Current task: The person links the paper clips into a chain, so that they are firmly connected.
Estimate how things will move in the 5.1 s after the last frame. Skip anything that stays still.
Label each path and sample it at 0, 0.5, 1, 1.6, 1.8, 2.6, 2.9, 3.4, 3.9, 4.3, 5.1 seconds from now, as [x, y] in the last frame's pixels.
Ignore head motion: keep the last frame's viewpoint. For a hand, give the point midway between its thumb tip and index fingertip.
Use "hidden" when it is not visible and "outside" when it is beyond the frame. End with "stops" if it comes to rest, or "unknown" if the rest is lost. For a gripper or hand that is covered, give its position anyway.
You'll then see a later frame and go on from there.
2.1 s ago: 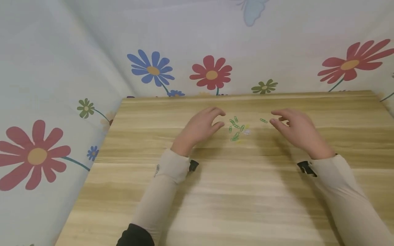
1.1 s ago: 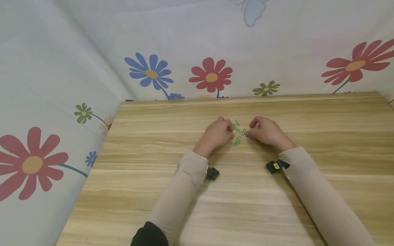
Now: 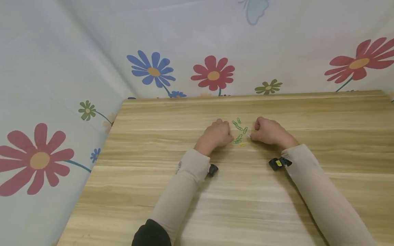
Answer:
green paper clip: hidden hidden hidden hidden hidden [234, 116] [238, 116] [243, 110] [247, 110] [246, 109] [239, 107]
white paper clip: hidden hidden [259, 134] hidden hidden [247, 121] [243, 119] [245, 114] [248, 113] [251, 108] [239, 112]
left hand: [225, 135] [227, 136] [222, 131] [221, 129] [221, 128] [229, 117] [233, 116] [237, 110] [238, 111] [237, 110] [235, 105]
right hand: [249, 133] [250, 133] [255, 129] [255, 135] [255, 135] [240, 119] [239, 118] [242, 117] [245, 114] [249, 109] [236, 112]

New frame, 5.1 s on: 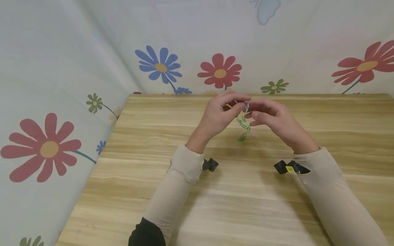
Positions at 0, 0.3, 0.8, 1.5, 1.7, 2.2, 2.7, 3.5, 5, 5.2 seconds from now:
green paper clip: [246, 105] [247, 108] [249, 107] [254, 102] [257, 102] [258, 101] [257, 102] [257, 105] [260, 104] [255, 106]
white paper clip: [246, 109] [247, 113] [249, 118] [256, 114] [257, 113] [258, 112] [257, 113] [258, 114] [262, 113] [257, 117]
green paper clip: [240, 122] [240, 122] [240, 122] [240, 122] [240, 122] [240, 122] [240, 120] [241, 116] [252, 99] [252, 100]
left hand: [242, 103] [243, 103] [245, 103] [239, 102] [236, 111] [235, 119] [231, 127] [233, 119] [242, 100] [244, 98]
right hand: [243, 110] [241, 108] [244, 113] [252, 111] [253, 110] [255, 109] [254, 110] [254, 111] [257, 110] [252, 112]

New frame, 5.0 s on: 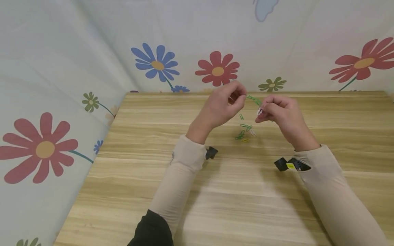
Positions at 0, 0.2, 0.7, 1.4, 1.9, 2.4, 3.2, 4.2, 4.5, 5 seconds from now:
green paper clip: [257, 103] [253, 105] [244, 105] hidden hidden hidden hidden hidden hidden hidden
white paper clip: [260, 111] [255, 115] [238, 112] hidden hidden hidden hidden hidden hidden hidden
green paper clip: [250, 97] [250, 98] [244, 96] [241, 90] [253, 101] [257, 107] [239, 89] [239, 85] [248, 88] [262, 99]
white paper clip: [252, 132] [252, 132] [252, 132] [252, 132] [252, 132] [252, 132] [252, 132] [257, 107] [260, 106] [270, 101]
left hand: [239, 98] [242, 96] [237, 94] [235, 91] [246, 101] [246, 112] [229, 96] [229, 94] [237, 97] [249, 104]
right hand: [255, 108] [250, 111] [250, 108] [250, 108] [253, 104] [255, 105] [265, 117] [249, 112] [256, 104] [267, 99]

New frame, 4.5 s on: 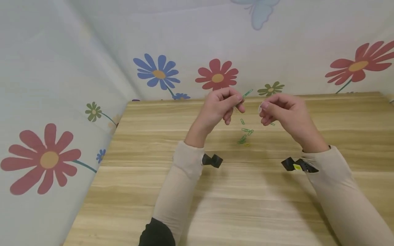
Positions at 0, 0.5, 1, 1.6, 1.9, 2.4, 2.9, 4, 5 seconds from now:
green paper clip: [247, 93] [262, 103] [262, 104] [266, 106] [266, 107] [258, 122] hidden hidden hidden
white paper clip: [260, 109] [269, 104] [271, 103] [276, 100] [273, 99] [265, 105] [258, 101] [242, 94] [246, 98]
left hand: [237, 102] [249, 108] [250, 109] [254, 113] [256, 114] [257, 115] [244, 111] [231, 104] [235, 106]
right hand: [256, 108] [266, 103] [267, 103] [272, 98] [269, 99] [262, 105] [258, 105] [247, 129] [248, 130]

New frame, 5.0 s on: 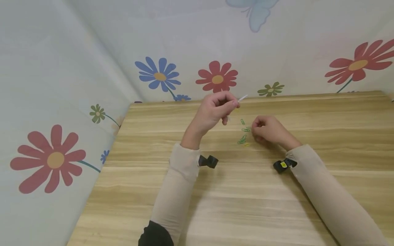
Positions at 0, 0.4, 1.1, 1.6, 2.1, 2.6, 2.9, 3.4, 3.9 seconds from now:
white paper clip: [243, 98] [245, 101] [252, 109] [254, 111] [252, 110] [255, 111] [253, 108] [253, 109] [253, 120]
green paper clip: [250, 125] [250, 122] [261, 108] [260, 111] [255, 116] [254, 117] [260, 113] [262, 106] [261, 113]
left hand: [232, 106] [235, 109] [241, 114] [243, 115] [243, 111] [247, 112] [244, 109] [243, 115] [250, 123]
right hand: [248, 130] [247, 121] [256, 105] [254, 108] [249, 110] [247, 107] [252, 112] [261, 107] [258, 113]

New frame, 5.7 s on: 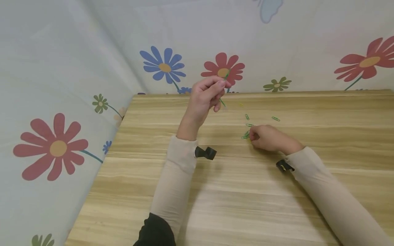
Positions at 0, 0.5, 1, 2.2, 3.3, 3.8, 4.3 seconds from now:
green paper clip: [227, 77] [230, 79] [243, 86] [264, 106] [263, 103] hidden hidden
yellow paper clip: hidden hidden [257, 127] [274, 105] [278, 101] [274, 110] [270, 110]
left hand: [222, 87] [225, 90] [236, 96] [253, 112] [254, 112] [260, 119] [253, 117]
right hand: [247, 141] [252, 146] [253, 129] [266, 106] [276, 103] [272, 110] [269, 108]

